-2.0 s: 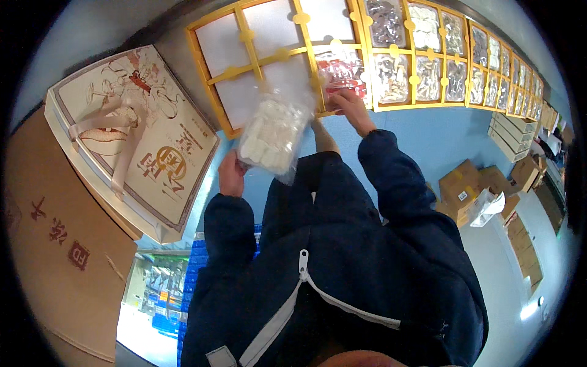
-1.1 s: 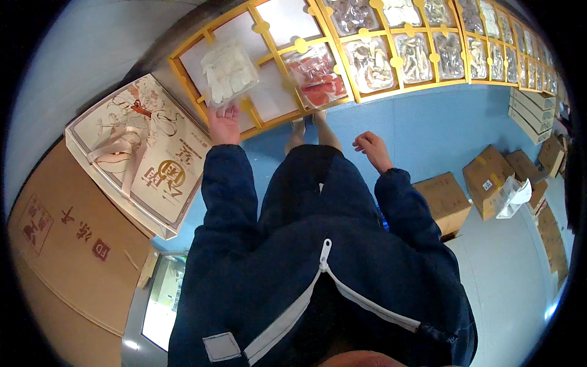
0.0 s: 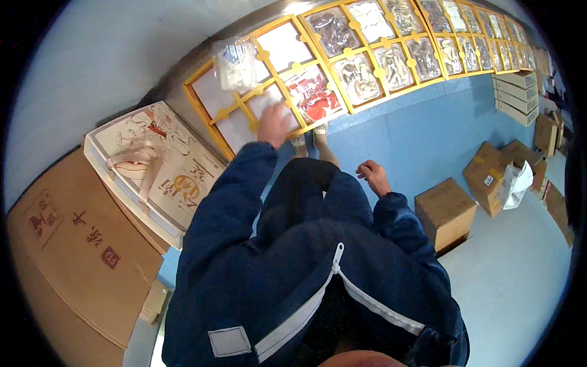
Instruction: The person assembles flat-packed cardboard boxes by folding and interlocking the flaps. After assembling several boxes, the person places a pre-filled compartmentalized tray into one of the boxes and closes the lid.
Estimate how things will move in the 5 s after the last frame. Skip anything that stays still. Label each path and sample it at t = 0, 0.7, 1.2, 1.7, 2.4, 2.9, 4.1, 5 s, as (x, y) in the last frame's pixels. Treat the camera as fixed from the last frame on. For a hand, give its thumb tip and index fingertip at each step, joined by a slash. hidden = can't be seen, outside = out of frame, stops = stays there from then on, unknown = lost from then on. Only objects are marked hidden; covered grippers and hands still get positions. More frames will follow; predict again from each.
left hand: (290, 116)/(283, 104) (407, 183)/(409, 170) (491, 246)/(493, 237) (524, 219)/(522, 215) (533, 183)/(531, 183) (524, 110)/(521, 110) (495, 11)/(487, 4) (493, 8)/(482, 5)
right hand: (361, 166)/(359, 168) (430, 190)/(424, 189) (519, 192)/(518, 188) (522, 153)/(522, 151) (525, 142)/(523, 140) (522, 130)/(519, 131) (516, 72)/(509, 74) (515, 67)/(513, 70)

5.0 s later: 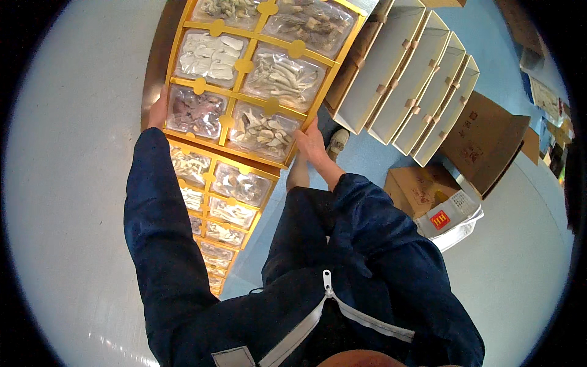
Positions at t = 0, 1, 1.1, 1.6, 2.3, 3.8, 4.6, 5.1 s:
gold six-compartment mushroom tray: (248, 67) (265, 98) (276, 109) (320, 96) (352, 105) (368, 113) (380, 99) (375, 103)
left hand: (162, 85)/(167, 92) (161, 146)/(169, 142) (156, 175)/(164, 162) (135, 202)/(134, 156) (209, 314)/(152, 282) (321, 341)/(229, 353) (355, 331)/(245, 346) (344, 312)/(246, 327)
right hand: (296, 131)/(314, 110) (333, 173)/(339, 139) (342, 185)/(346, 150) (362, 160)/(366, 126) (340, 137)/(346, 106) (349, 86)/(351, 63) (359, 69)/(359, 51) (359, 66)/(359, 46)

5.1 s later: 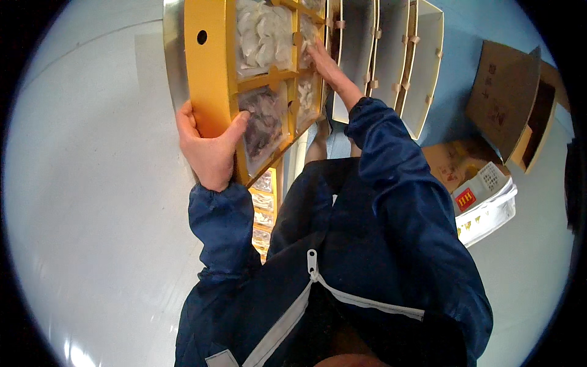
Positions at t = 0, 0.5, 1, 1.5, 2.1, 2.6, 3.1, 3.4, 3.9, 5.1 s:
gold six-compartment mushroom tray: (273, 50) (276, 53) (278, 47) (276, 55) (280, 67) (281, 68) (282, 70) (279, 71) (282, 72) (317, 56)
left hand: (244, 115)/(203, 99) (249, 123)/(208, 106) (244, 113)/(203, 95) (241, 126)/(207, 110) (271, 138)/(227, 119) (274, 145)/(231, 125) (281, 151)/(238, 125) (281, 154)/(240, 128) (285, 152)/(240, 120) (331, 105)/(295, 78)
right hand: (307, 47)/(317, 39) (309, 47)/(320, 36) (303, 48)/(317, 36) (304, 59)/(320, 45) (311, 68)/(319, 53) outside outside outside (333, 3)/(339, 5) (313, 14)/outside

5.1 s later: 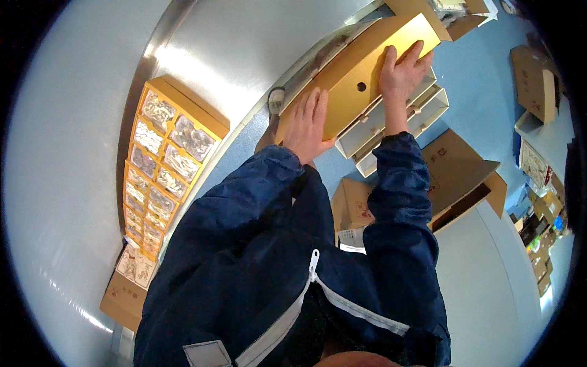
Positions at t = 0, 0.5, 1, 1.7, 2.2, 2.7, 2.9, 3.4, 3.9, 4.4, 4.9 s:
gold six-compartment mushroom tray: (358, 84) (340, 72) (334, 70) (222, 134) stops
gold six-compartment mushroom tray: (170, 147) (170, 147) (170, 147) (171, 141) (172, 146) (205, 121) (197, 121) (214, 128) (201, 139) (203, 146) (196, 150)
left hand: (334, 135)/(324, 92) (314, 103)/(302, 80) (316, 101)/(303, 88) (191, 184)/(186, 188) (154, 176)/(148, 175) (160, 122)/(164, 122) (152, 129)/(160, 130) (131, 154)/(142, 147) (113, 195)/(115, 169) (117, 217)/(110, 192) (111, 231)/(100, 202)
right hand: (389, 50)/(421, 45) (360, 55)/(380, 45) (344, 62)/(361, 50) (224, 140)/(226, 123) (240, 124)/(243, 112) (257, 131)/(253, 128) (246, 130)/(256, 118) (311, 144)/(315, 122) (281, 148)/(296, 127) (275, 137)/(291, 122) (272, 127)/(288, 111)

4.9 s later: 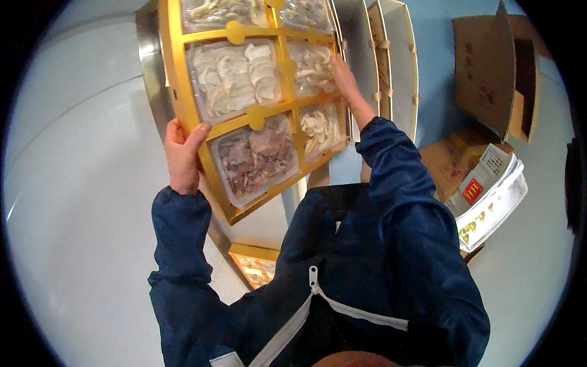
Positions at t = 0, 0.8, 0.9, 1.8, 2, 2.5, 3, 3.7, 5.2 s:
gold six-compartment mushroom tray: (280, 72) (282, 79) (288, 79) (321, 66) (326, 70) (327, 78) stops
gold six-compartment mushroom tray: (257, 266) (257, 266) (257, 266) (257, 266) (257, 266) (257, 266) (254, 294) (245, 299) (227, 331)
left hand: (206, 124)/(195, 114) (260, 137)/(220, 120) (270, 140)/(225, 120) (343, 110)/(313, 84) (335, 121)/(321, 101) (318, 197)/(300, 190) (293, 279)/(291, 280) (290, 263)/(293, 259) (231, 301)/(228, 286)
right hand: (332, 59)/(339, 54) (318, 69)/(324, 64) (322, 68)/(328, 59) (309, 55)/(310, 28) (331, 72)/(329, 56) (354, 97)/(345, 80) (326, 150)/(317, 144) (281, 260)/(277, 251) (320, 253)/(314, 230)

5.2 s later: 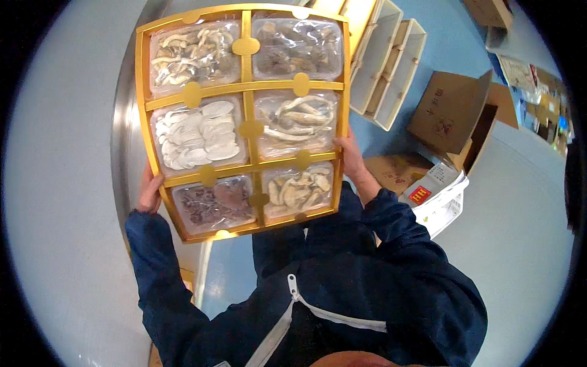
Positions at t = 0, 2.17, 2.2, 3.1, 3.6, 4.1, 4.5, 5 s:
gold six-compartment mushroom tray: (249, 128) (294, 98) (289, 101) (303, 90) (307, 69) (306, 66) (317, 61) (314, 62)
left hand: (159, 175)/(161, 156) (235, 142)/(170, 110) (236, 137)/(169, 106) (274, 109)/(181, 76) (243, 83)/(160, 65) (212, 104)/(139, 97) (204, 98)/(140, 85) (198, 90)/(136, 80)
right hand: (334, 140)/(332, 119) (280, 117)/(282, 116) (278, 116)/(280, 117) (281, 94)/(277, 95) (293, 74)/(286, 77) (302, 103)/(299, 94) (309, 159)/(305, 152) (308, 166)/(310, 163)

